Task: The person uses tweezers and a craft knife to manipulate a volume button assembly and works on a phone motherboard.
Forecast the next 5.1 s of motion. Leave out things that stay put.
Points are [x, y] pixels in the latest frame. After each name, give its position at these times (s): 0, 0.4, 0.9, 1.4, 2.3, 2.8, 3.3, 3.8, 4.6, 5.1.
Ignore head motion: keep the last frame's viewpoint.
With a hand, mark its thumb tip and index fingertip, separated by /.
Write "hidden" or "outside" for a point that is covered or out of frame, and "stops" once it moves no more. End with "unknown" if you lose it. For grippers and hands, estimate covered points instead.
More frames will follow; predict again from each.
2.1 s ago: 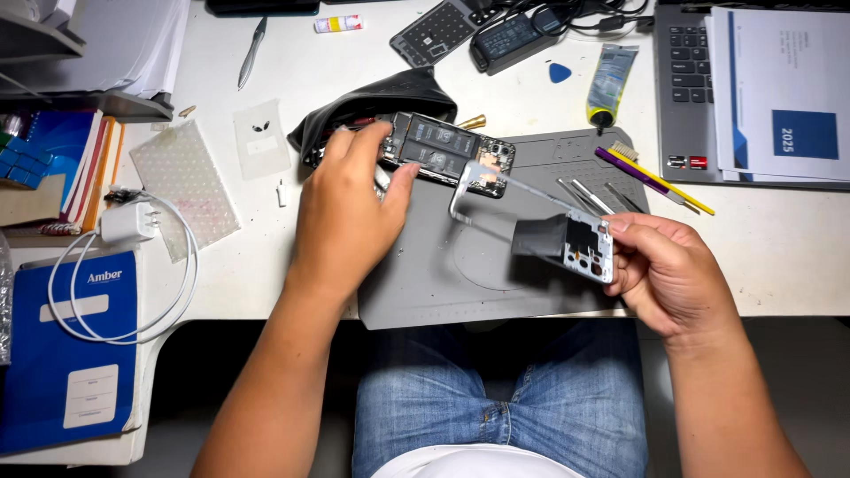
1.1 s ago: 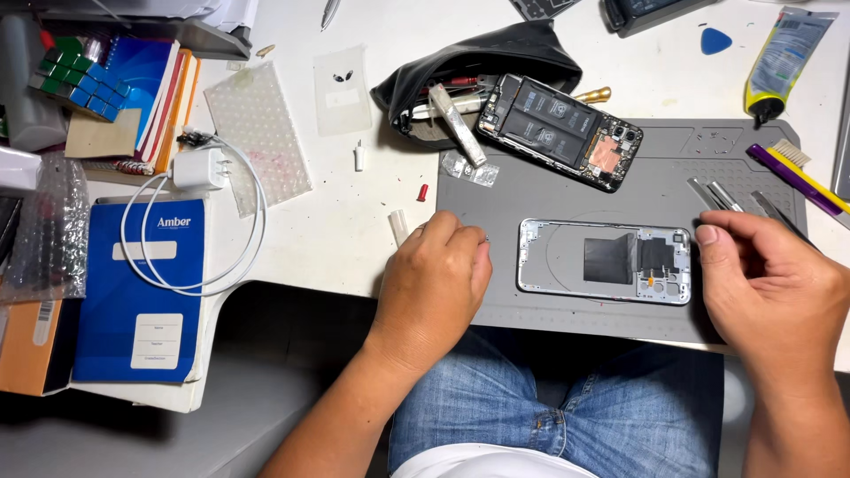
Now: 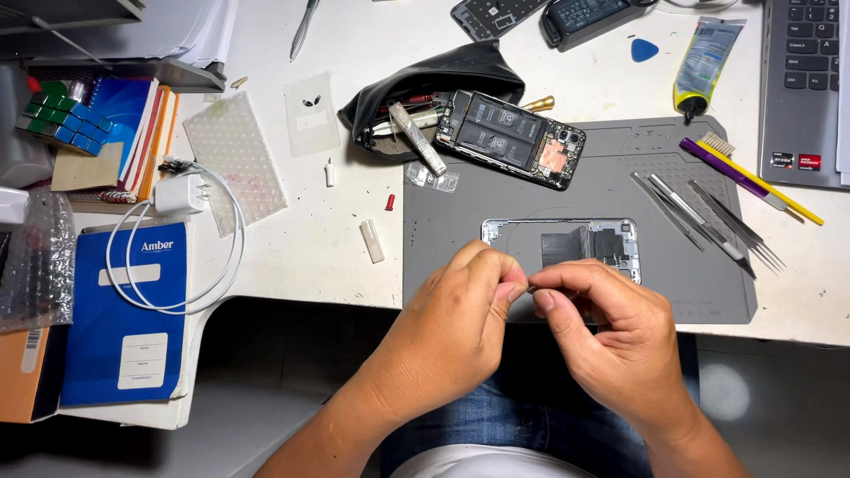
tiny volume button assembly: [530, 287] [552, 288] [555, 292] [546, 293] stops
left hand: [508, 286]/[511, 295] [528, 286]/[540, 295] [543, 295]/[549, 304] [534, 296]/[540, 300] [536, 296]/[538, 295] [535, 295]/[536, 309] stops
right hand: [544, 294]/[534, 286] [564, 289]/[560, 286] [566, 298]/[561, 292] [558, 299]/[551, 293] [554, 301]/[550, 297] [553, 303]/[549, 299] stops

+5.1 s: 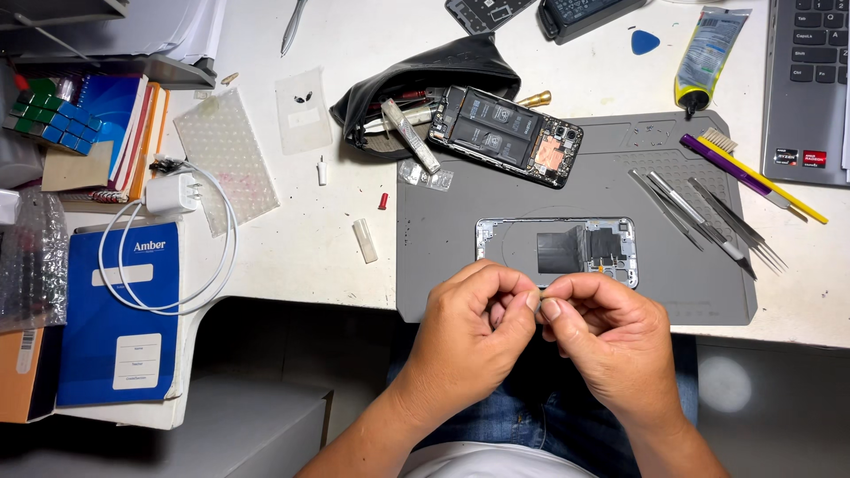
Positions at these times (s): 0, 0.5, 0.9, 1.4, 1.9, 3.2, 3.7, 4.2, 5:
left hand: [529, 295]/[531, 307] [526, 295]/[528, 310] [529, 294]/[534, 306] [531, 295]/[536, 308] [525, 310]/[535, 301] [525, 312]/[531, 313] [527, 309]/[534, 308] [526, 293]/[528, 311] [537, 306]/[539, 310]

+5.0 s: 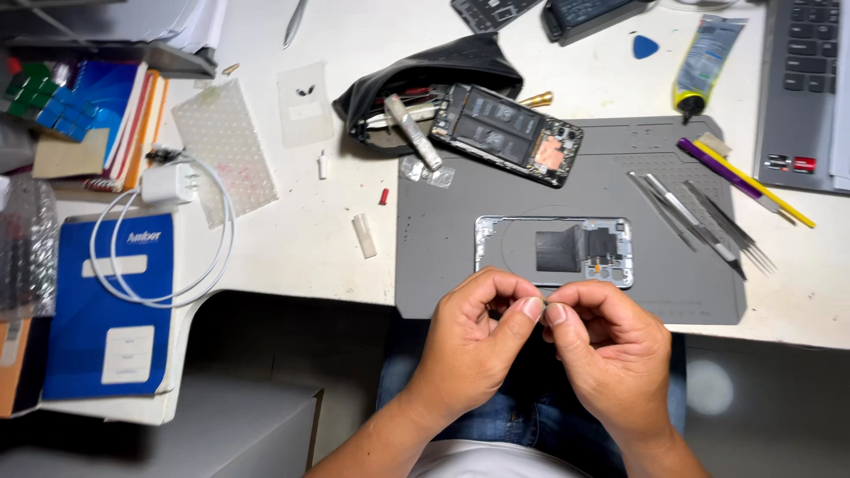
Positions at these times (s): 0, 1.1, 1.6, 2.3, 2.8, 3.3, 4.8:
tiny volume button assembly: [545, 304] [594, 281] [596, 276] [601, 285] [603, 290] [609, 297] [601, 298]
silver craft knife: [695, 226] [695, 226] [774, 218] [722, 318] [747, 361] [725, 373] [710, 365]
left hand: [537, 303]/[538, 307] [595, 276]/[592, 284] [597, 280]/[594, 293] [599, 284]/[598, 297] [606, 287]/[607, 302] stops
right hand: [552, 307]/[552, 311] [735, 253]/[730, 240] [767, 258]/[780, 218] [670, 319]/[682, 305] [689, 344]/[696, 325] [664, 343]/[686, 342] [649, 338]/[656, 331]

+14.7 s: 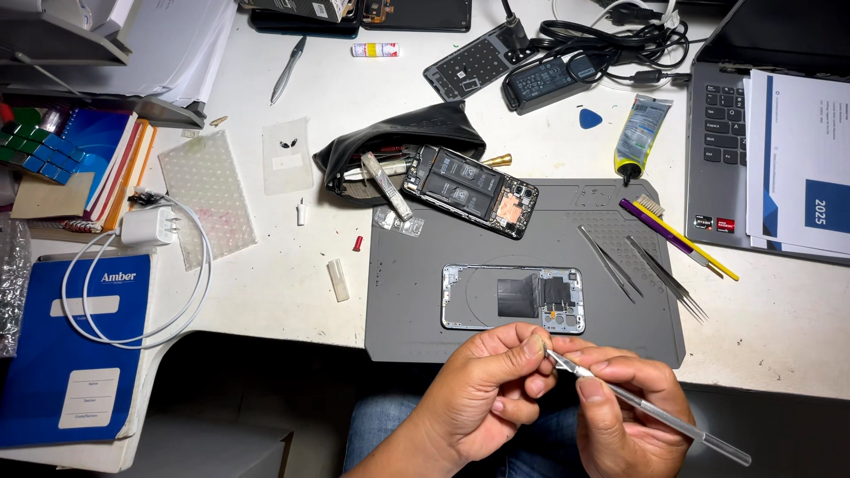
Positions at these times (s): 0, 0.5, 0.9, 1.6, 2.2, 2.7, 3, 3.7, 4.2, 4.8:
tiny volume button assembly: [546, 345] [544, 346] [540, 350] [549, 362] [549, 365] [536, 367] stops
silver craft knife: [648, 408] [645, 411] [640, 405] [629, 389] [624, 397] [606, 397] [613, 391] [604, 390] stops
left hand: [544, 341]/[540, 354] [545, 341]/[547, 351] [540, 344]/[546, 351] [543, 352]/[539, 355] [541, 362]/[548, 366] [528, 365]/[529, 375] [526, 368]/[528, 379] stops
right hand: [591, 382]/[599, 374] [583, 381]/[594, 376] [584, 381]/[592, 373] [568, 372]/[558, 359] [559, 372]/[558, 378] [546, 377]/[545, 388] stops

